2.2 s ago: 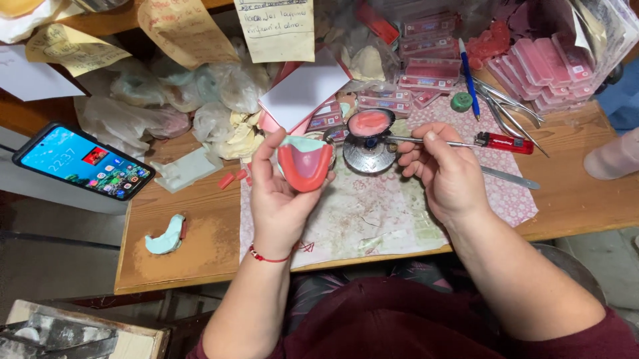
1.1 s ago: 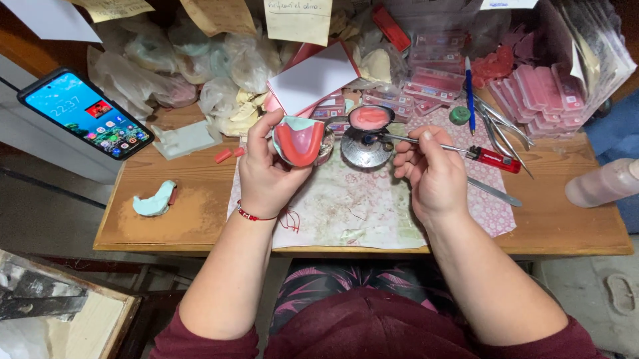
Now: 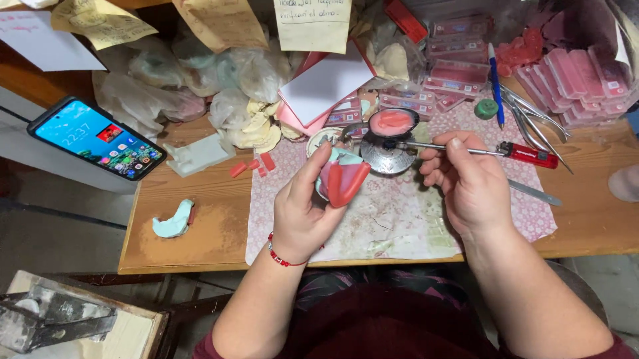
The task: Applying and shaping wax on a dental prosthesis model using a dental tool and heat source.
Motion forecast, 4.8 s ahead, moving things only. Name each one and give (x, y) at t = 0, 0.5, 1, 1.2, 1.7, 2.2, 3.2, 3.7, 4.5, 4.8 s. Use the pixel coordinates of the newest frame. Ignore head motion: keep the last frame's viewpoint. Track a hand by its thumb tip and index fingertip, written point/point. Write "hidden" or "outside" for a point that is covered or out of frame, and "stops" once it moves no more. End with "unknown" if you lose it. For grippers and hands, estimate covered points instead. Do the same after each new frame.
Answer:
dental model with red wax rim: (342, 177) (332, 172) (330, 173) (331, 174) (332, 175) (334, 174) (335, 175) (340, 176) stops
left hand: (342, 194)/(324, 149) (345, 192)/(309, 142) (344, 194)/(306, 147) (345, 196)/(308, 150) (345, 192)/(308, 146) (343, 192)/(311, 146) (342, 194)/(315, 149) (345, 197)/(320, 151) stops
right hand: (453, 141)/(439, 140) (461, 141)/(443, 139) (462, 141)/(443, 139) (461, 142)/(442, 140) (462, 142)/(443, 140) (463, 144)/(444, 140) stops

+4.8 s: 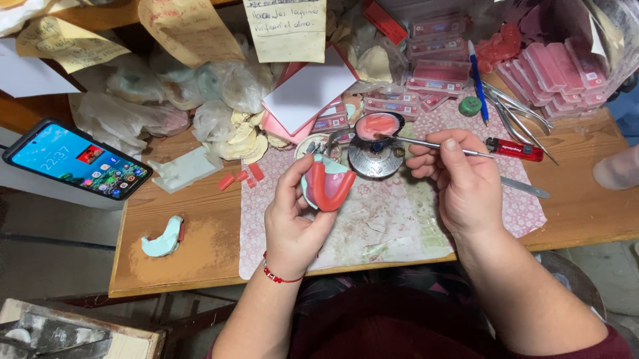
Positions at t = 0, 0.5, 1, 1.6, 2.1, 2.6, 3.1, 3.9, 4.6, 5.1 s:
dental model with red wax rim: (329, 183) (345, 196) (346, 198) (343, 207) (316, 224) (310, 223) stops
metal wax spatula: (435, 146) (409, 179) (423, 174) (451, 146) (446, 181) (434, 187) (433, 189) stops
left hand: (330, 204)/(306, 159) (338, 208)/(340, 169) (335, 207)/(339, 170) (347, 228)/(324, 185) (329, 247)/(297, 216) (300, 254)/(260, 207) (138, 192)/(55, 179) (92, 144)/outside (103, 174)/outside (115, 209)/(109, 189)
right hand: (448, 141)/(431, 138) (421, 169)/(408, 170) (426, 170)/(419, 165) (450, 143)/(447, 137) (444, 191)/(445, 175) (437, 191)/(425, 176) (435, 184)/(435, 167) (434, 184)/(434, 171) (432, 186)/(431, 172) (430, 184)/(428, 173)

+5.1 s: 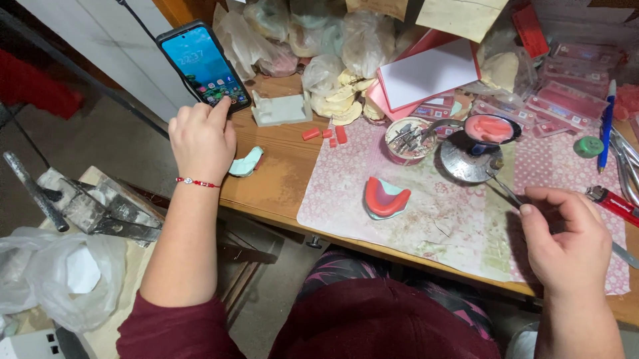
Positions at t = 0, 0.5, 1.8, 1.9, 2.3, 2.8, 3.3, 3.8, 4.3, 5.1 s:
left hand: (223, 120)/(226, 99) (231, 119)/(227, 85) (226, 114)/(220, 70) (227, 113)/(220, 69) (224, 112)/(216, 66) (226, 117)/(221, 72) (222, 121)/(217, 77) (210, 112)/(201, 60) (239, 125)/(221, 91) (244, 133)/(230, 107)

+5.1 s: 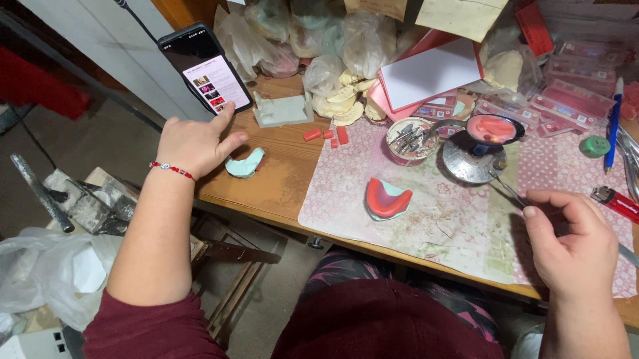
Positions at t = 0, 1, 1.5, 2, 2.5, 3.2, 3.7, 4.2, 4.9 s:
dental model with red wax rim: (387, 198) (387, 198) (387, 198) (387, 198) (387, 198) (387, 198) (384, 197) (399, 139) (397, 136)
metal wax spatula: (528, 210) (530, 211) (529, 210) (533, 209) (533, 207) (576, 203) (593, 229) (552, 167) (550, 221)
round metal alcohol burner: (473, 161) (473, 161) (473, 161) (473, 161) (473, 161) (473, 161) (473, 161) (476, 159) (470, 174)
left hand: (245, 133)/(231, 107) (253, 135)/(233, 117) (382, 232)/(355, 161) (254, 133)/(244, 125) (204, 138)/(233, 116) (382, 238)/(351, 169) (389, 220)/(374, 181) (416, 176)/(390, 106) (411, 168)/(384, 108)
right hand: (532, 208)/(533, 199) (534, 209)/(536, 199) (530, 215)/(524, 211) (541, 215)/(531, 210) (541, 214)/(532, 208) (574, 212)/(562, 204) (558, 217)/(557, 197) (552, 158)/(534, 158) (557, 200)/(540, 196)

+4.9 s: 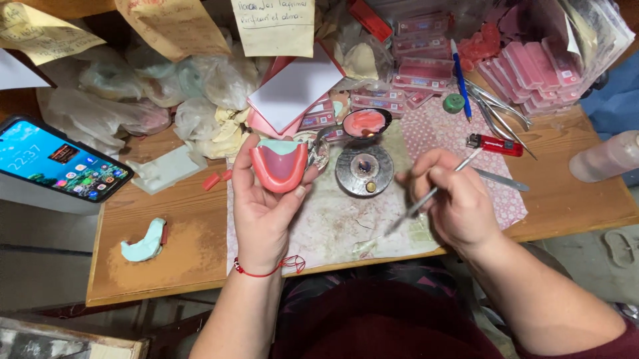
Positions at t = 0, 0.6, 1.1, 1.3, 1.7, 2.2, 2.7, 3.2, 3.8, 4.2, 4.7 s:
dental model with red wax rim: (280, 165) (282, 170) (298, 175) (307, 178) (326, 188) (336, 206) (338, 206) (327, 194) (337, 201) stops
metal wax spatula: (434, 190) (424, 159) (427, 136) (426, 135) (426, 159) (415, 173) (433, 157) (424, 127) (410, 174) (406, 187) (397, 186)
left hand: (304, 191)/(256, 143) (304, 191)/(251, 149) (311, 196)/(263, 152) (317, 201)/(274, 156) (324, 207)/(314, 170) (331, 216)/(332, 183) (328, 220)/(330, 186) (320, 210)/(313, 174) (324, 213)/(331, 178) (329, 213)/(328, 178) (331, 211)/(325, 179)
right hand: (432, 171)/(420, 171) (429, 150)/(420, 154) (438, 127)/(421, 126) (437, 127)/(419, 126) (436, 143)/(415, 153) (411, 167)/(402, 170) (435, 143)/(426, 145) (433, 112)/(427, 121) (413, 165)/(406, 169) (405, 178)/(396, 183) (400, 175)/(391, 183)

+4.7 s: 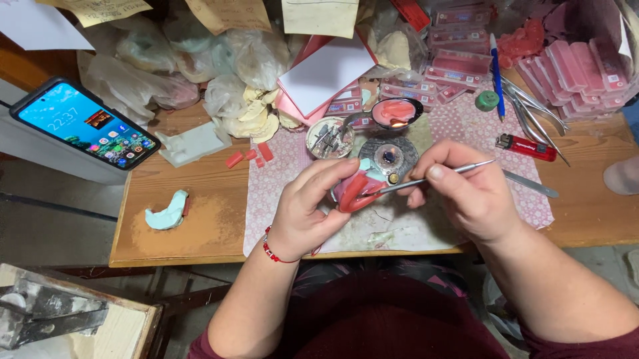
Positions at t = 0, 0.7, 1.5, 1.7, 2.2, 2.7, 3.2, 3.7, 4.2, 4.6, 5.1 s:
dental model with red wax rim: (358, 187) (347, 173) (356, 179) (356, 179) (354, 180) (341, 181) (336, 174) (344, 178) (333, 175) (338, 180) (345, 186)
metal wax spatula: (426, 179) (460, 121) (424, 173) (430, 167) (437, 156) (460, 119) (460, 134) (418, 195) (467, 115) (462, 119) (417, 179)
left hand: (356, 199)/(353, 166) (346, 191)/(329, 152) (356, 190)/(346, 159) (351, 188)/(347, 158) (342, 190)/(345, 160) (350, 196)/(330, 149) (348, 199)/(332, 150) (347, 196)/(339, 167) (346, 200)/(334, 142) (348, 200)/(334, 146) (352, 192)/(340, 156)
right hand: (432, 168)/(419, 176) (474, 105)/(458, 115) (421, 163)/(410, 171) (427, 159)/(416, 165) (441, 145)/(431, 151) (476, 102)/(459, 112) (470, 116)/(447, 128) (412, 192)/(402, 193) (482, 100)/(468, 107) (470, 106)/(459, 114) (419, 176)/(409, 176)

